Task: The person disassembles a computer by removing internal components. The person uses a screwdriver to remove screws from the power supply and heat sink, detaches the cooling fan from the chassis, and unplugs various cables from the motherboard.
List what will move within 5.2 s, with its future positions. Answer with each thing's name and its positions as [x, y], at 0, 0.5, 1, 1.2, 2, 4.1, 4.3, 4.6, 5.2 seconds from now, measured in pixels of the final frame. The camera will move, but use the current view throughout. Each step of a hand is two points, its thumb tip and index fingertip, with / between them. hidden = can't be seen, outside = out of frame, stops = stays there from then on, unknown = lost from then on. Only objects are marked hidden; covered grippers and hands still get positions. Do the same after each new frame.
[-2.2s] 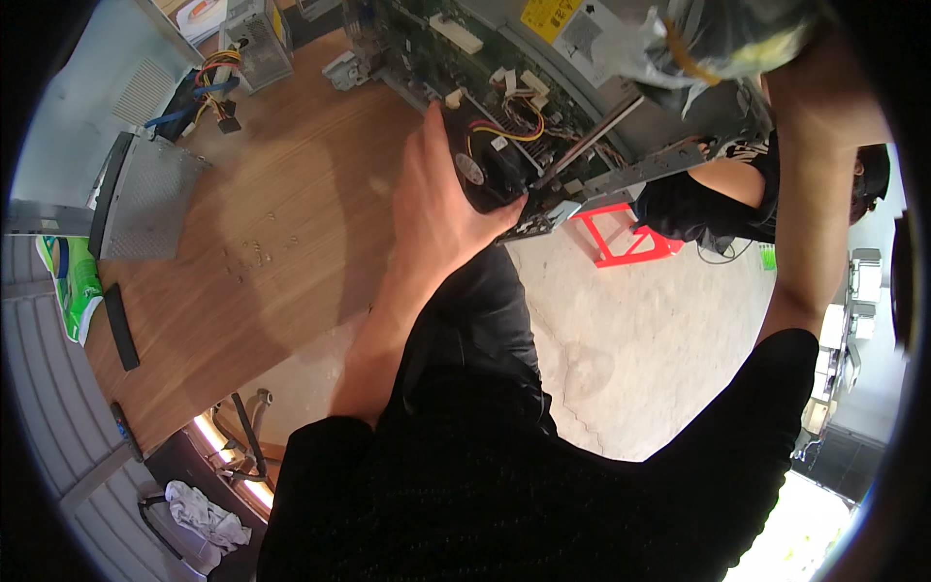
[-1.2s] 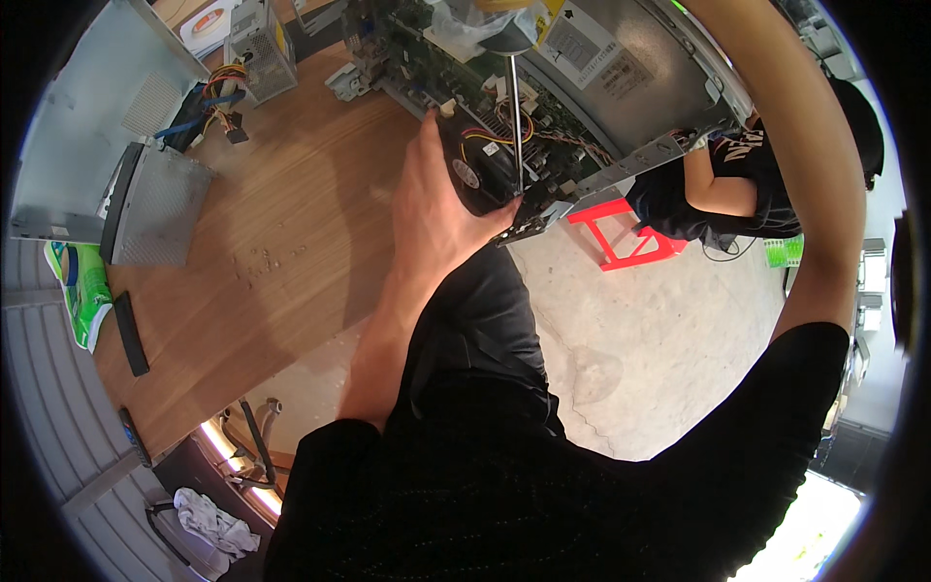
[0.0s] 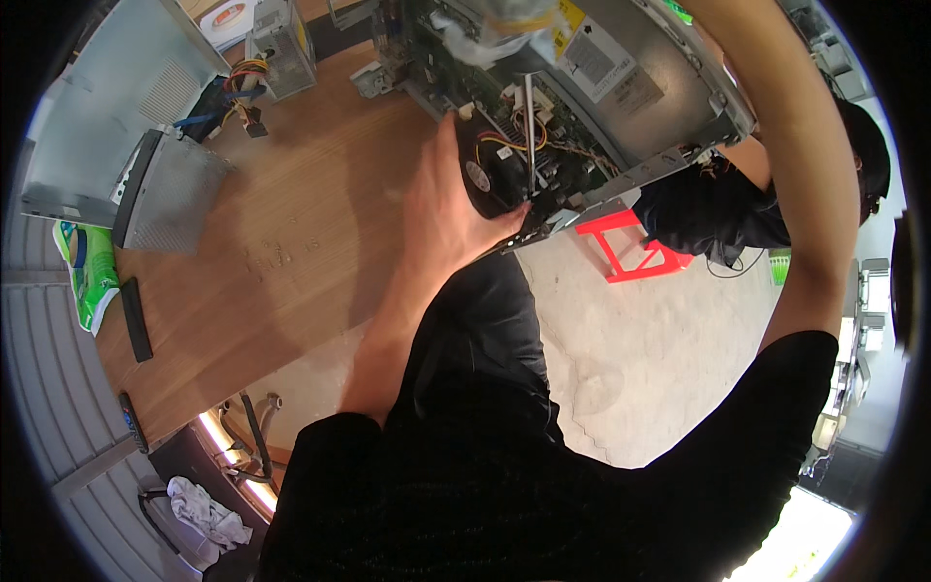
plastic-wrapped yellow and black screwdriver: [516, 36] [471, 33] [451, 33] [482, 27] [679, 124] hidden hidden [615, 264] [601, 229]
black cooling fan: [489, 169] [489, 168] [480, 168] [486, 164] [488, 170] [511, 185] [522, 184] [526, 185] [537, 192]
left hand: [518, 199]/[452, 107] [516, 203]/[451, 108] [510, 203]/[448, 107] [514, 204]/[448, 107] [523, 209]/[453, 121] [503, 127]/[514, 126] [512, 122]/[523, 120] [515, 124]/[526, 121] [486, 165]/[502, 148]

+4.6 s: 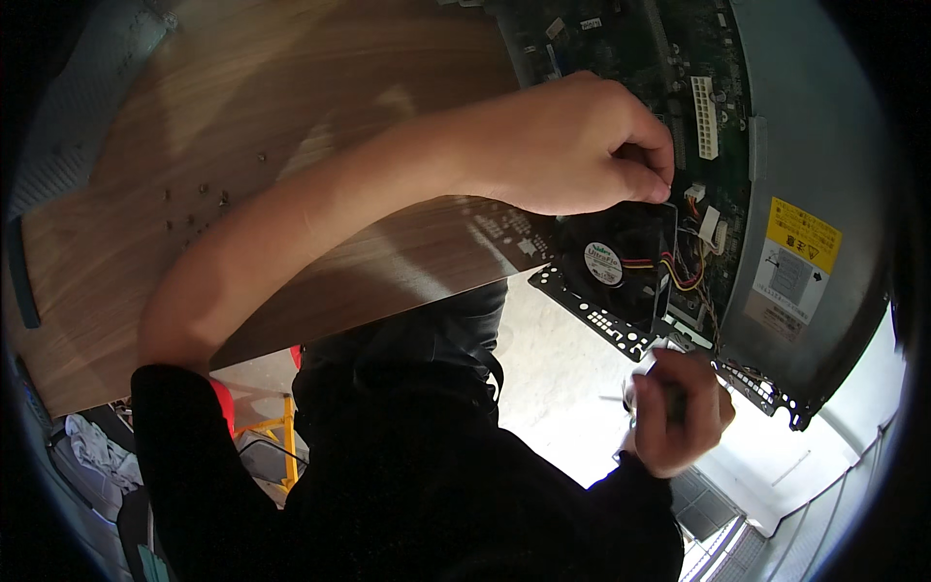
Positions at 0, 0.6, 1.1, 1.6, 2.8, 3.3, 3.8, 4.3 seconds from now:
plastic-wrapped yellow and black screwdriver: [658, 396] [656, 350] [654, 344] hidden [502, 318] [455, 358] [415, 325] [531, 355]
black cooling fan: [612, 263] [606, 260] [612, 263] [605, 279] [586, 231] [473, 183] [469, 139] [502, 116]
left hand: [648, 195]/[646, 183] [561, 188]/[587, 176] [546, 176]/[581, 172] [526, 204]/[562, 200] [543, 154]/[573, 137] [527, 171]/[578, 150] [494, 170]/[558, 97] [489, 101]/[537, 51]
right hand: [632, 379]/[659, 357] [625, 305]/[666, 284] [643, 306]/[665, 279] [647, 315]/[666, 291] [544, 250]/[499, 261] [453, 254]/[406, 324] [413, 191]/[303, 244] [568, 294]/[532, 296]

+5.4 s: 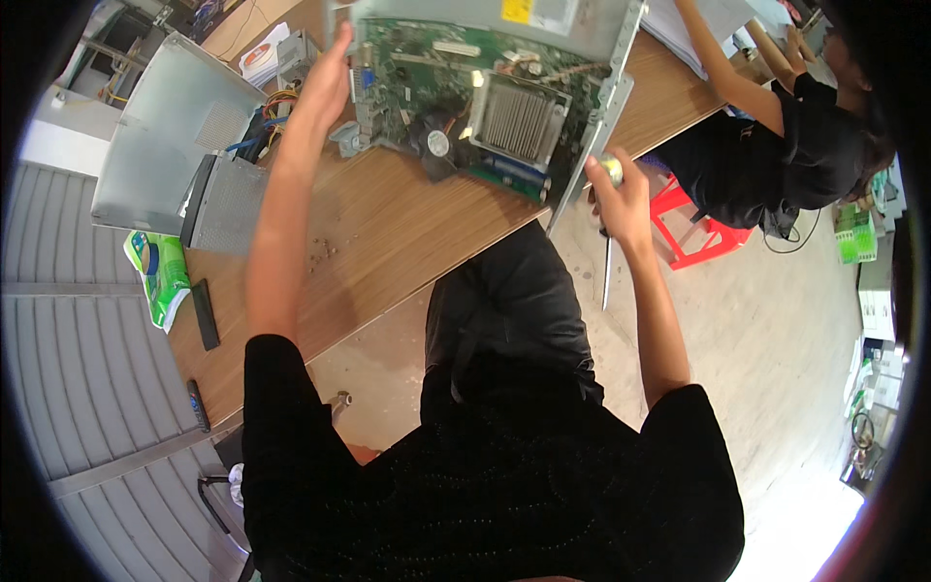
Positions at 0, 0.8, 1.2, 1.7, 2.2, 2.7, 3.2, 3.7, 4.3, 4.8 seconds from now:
plastic-wrapped yellow and black screwdriver: [610, 196] [550, 314] [660, 250] [561, 92] [589, 74] [566, 84] [522, 119] [491, 80] [494, 132] [507, 91]
computer chassis with motherboard: [487, 80] [498, 161] [488, 174] stops
left hand: [350, 27]/[367, 31] [460, 59]/[451, 46] [439, 204]/[434, 162] [499, 260]/[454, 165] [505, 259]/[468, 175] [505, 258]/[473, 180] [503, 252]/[472, 179] [493, 138]/[489, 137] [489, 163]/[489, 145] [523, 150]/[499, 136]
right hand: [587, 159]/[591, 163] [520, 305]/[519, 300] [631, 276]/[636, 223] [611, 1]/[578, 6] outside outside/[578, 12] [566, 34]/[542, 39] [443, 91]/[447, 38] [404, 72]/[377, 91] [447, 0]/[453, 12]

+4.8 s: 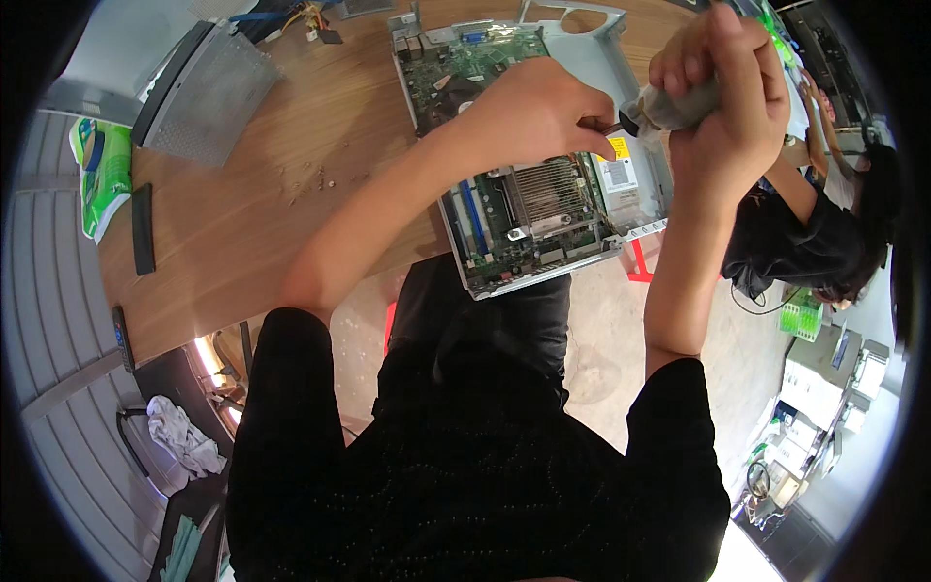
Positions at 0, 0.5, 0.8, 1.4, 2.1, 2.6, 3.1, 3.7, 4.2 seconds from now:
plastic-wrapped yellow and black screwdriver: [662, 109] [660, 108] [659, 105] [666, 98] [674, 87] [673, 80] [732, 119] [696, 119] [668, 116]
left hand: [615, 157]/[590, 128] [606, 154]/[600, 130] [609, 169]/[605, 149] [596, 151]/[592, 132] [601, 155]/[587, 127] [591, 160]/[575, 131] [563, 128]/[576, 115] [571, 150]/[574, 139] [575, 154]/[578, 142]
right hand: [717, 14]/[697, 18] [673, 37]/[704, 36] [662, 53]/[708, 19] [674, 45]/[779, 19] [620, 63]/outside [617, 40]/[743, 0] [782, 111]/[820, 93] [695, 100]/[771, 75] [635, 98]/[738, 69]

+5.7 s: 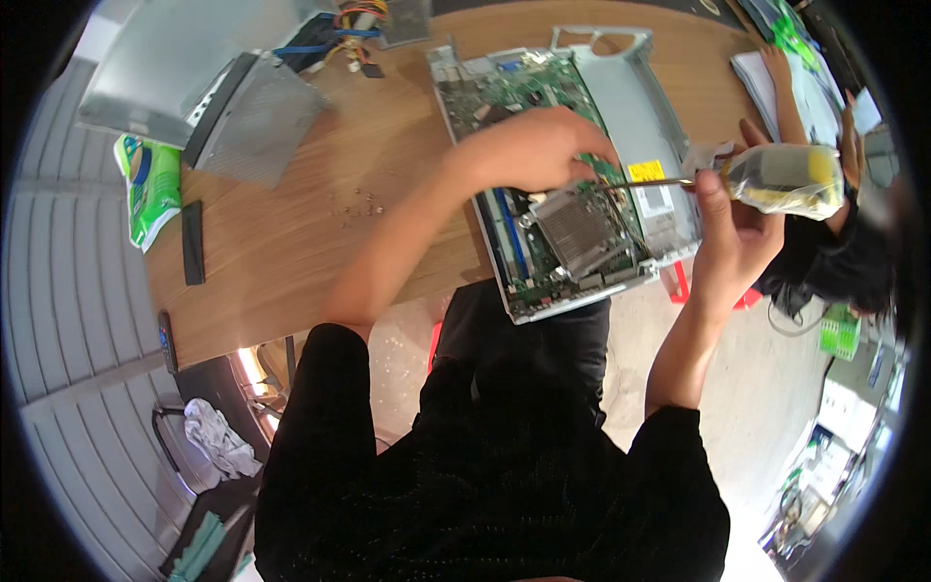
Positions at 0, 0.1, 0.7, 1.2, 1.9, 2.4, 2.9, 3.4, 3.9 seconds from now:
plastic-wrapped yellow and black screwdriver: [742, 178] [765, 203] [751, 278] [743, 255] [699, 257] [716, 228] [706, 225] [715, 238] [726, 252]
finned metal heat sink: [577, 230] [577, 230] [606, 234] [597, 246] [598, 261] stops
left hand: [589, 175]/[608, 161] [579, 165]/[598, 152] [582, 224]/[600, 184] [576, 271]/[607, 203] [600, 247]/[628, 202] [636, 250]/[641, 234] [638, 251]/[638, 230] [633, 249]/[630, 232] [621, 257]/[633, 242]
right hand: [697, 167]/[735, 137] [732, 185]/[768, 159] [757, 273]/[764, 244] [697, 246]/[727, 218] [634, 263]/[668, 226] [668, 257]/[728, 184] [647, 253]/[734, 163] [641, 250]/[730, 160] [649, 246]/[715, 167]

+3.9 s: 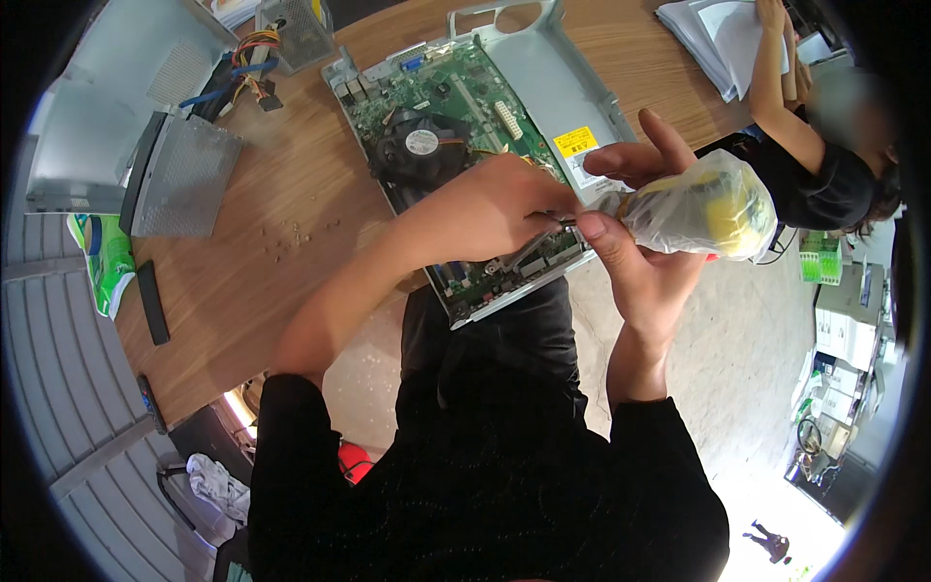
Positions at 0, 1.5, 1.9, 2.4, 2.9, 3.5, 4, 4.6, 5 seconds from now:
plastic-wrapped yellow and black screwdriver: [669, 208] [674, 183] [668, 193] [652, 208] [660, 211] [684, 184] [749, 250] [729, 272] [586, 305]
finned metal heat sink: [524, 244] [524, 244] [524, 244] [524, 244] [519, 240] [515, 235] [505, 231] [389, 132] [245, 149]
left hand: [556, 237]/[565, 218] [567, 232]/[579, 206] [563, 230]/[576, 203] [568, 233]/[570, 212] [571, 242]/[565, 217] [484, 252]/[563, 195] [466, 229]/[553, 203] [338, 157]/[452, 82] [234, 187]/[265, 98]
right hand: [569, 221]/[635, 117] [574, 195]/[619, 116] [562, 203]/[604, 129] [581, 233]/[648, 107] [573, 226]/[650, 104] [634, 187]/[688, 120] [769, 254]/[790, 201] [756, 278]/[748, 230] [566, 342]/[568, 295]

